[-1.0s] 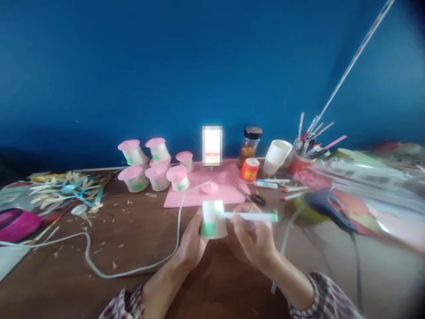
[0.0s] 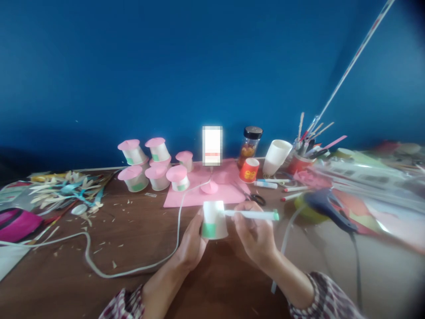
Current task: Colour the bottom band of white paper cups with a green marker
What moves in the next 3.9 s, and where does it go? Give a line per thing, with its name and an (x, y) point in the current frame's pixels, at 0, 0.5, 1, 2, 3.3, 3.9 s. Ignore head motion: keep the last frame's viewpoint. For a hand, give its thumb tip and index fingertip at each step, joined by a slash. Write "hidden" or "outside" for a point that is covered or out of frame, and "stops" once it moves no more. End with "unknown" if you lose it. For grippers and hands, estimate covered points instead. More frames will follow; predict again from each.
white paper cup with green patch: (214, 220) (213, 219) (214, 219) (213, 219) (210, 209) (214, 210)
left hand: (204, 209)/(215, 204) (203, 208)/(214, 205) (204, 208)/(214, 205) (202, 208)/(212, 206) (206, 209)/(215, 207) (215, 213)/(217, 208)

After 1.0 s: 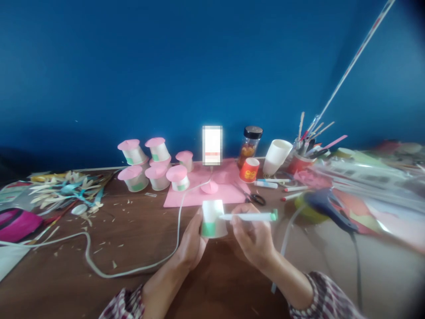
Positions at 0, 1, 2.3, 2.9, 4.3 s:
white paper cup with green patch: (214, 219) (213, 219) (211, 209) (214, 210) hidden
left hand: (204, 207)/(215, 205) (203, 208)/(212, 206) (206, 209)/(215, 207) (215, 213)/(217, 208) unknown
right hand: (234, 219)/(234, 221) (241, 211)/(240, 215) (238, 213)/(238, 215) (232, 216)/(229, 213) (232, 214)/(228, 214)

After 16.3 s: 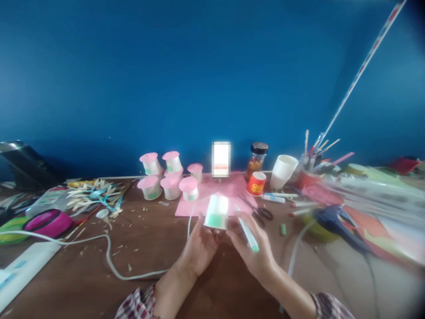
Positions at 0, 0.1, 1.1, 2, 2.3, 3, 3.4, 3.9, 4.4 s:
white paper cup with green patch: (216, 213) (218, 211) (220, 210) (214, 216) (214, 217) (213, 216) (214, 215) (212, 220) (214, 223)
green marker with white barrel: (248, 233) (251, 232) (254, 236) (254, 243) (256, 241) (266, 228) (265, 222) (258, 232) (249, 246)
left hand: (204, 211)/(218, 211) (206, 212)/(218, 213) (223, 224)/(222, 225) (221, 227)/(222, 233) (221, 228)/(222, 232) (222, 228)/(221, 233) (222, 227)/(222, 231) (225, 228)/(224, 225) (229, 229)/(227, 230)
right hand: (232, 230)/(232, 219) (235, 227)/(234, 221) (237, 228)/(237, 224) (236, 234)/(234, 226) (242, 232)/(239, 222) (249, 227)/(247, 228) (251, 221)/(249, 223) (247, 232)/(243, 231) (232, 240)/(232, 233)

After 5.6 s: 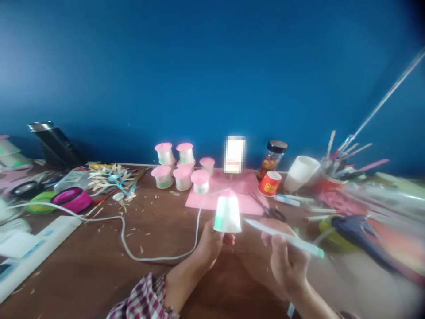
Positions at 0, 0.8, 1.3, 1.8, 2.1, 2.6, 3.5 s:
green marker with white barrel: (286, 237) (269, 242) (268, 242) (269, 241) (268, 238) (270, 236) (271, 235)
right hand: (273, 233)/(262, 229) (256, 240)/(252, 238) (256, 239)/(252, 241) (258, 237)/(253, 239) (258, 237)/(255, 236) (260, 235)/(256, 238) (259, 233)/(256, 236)

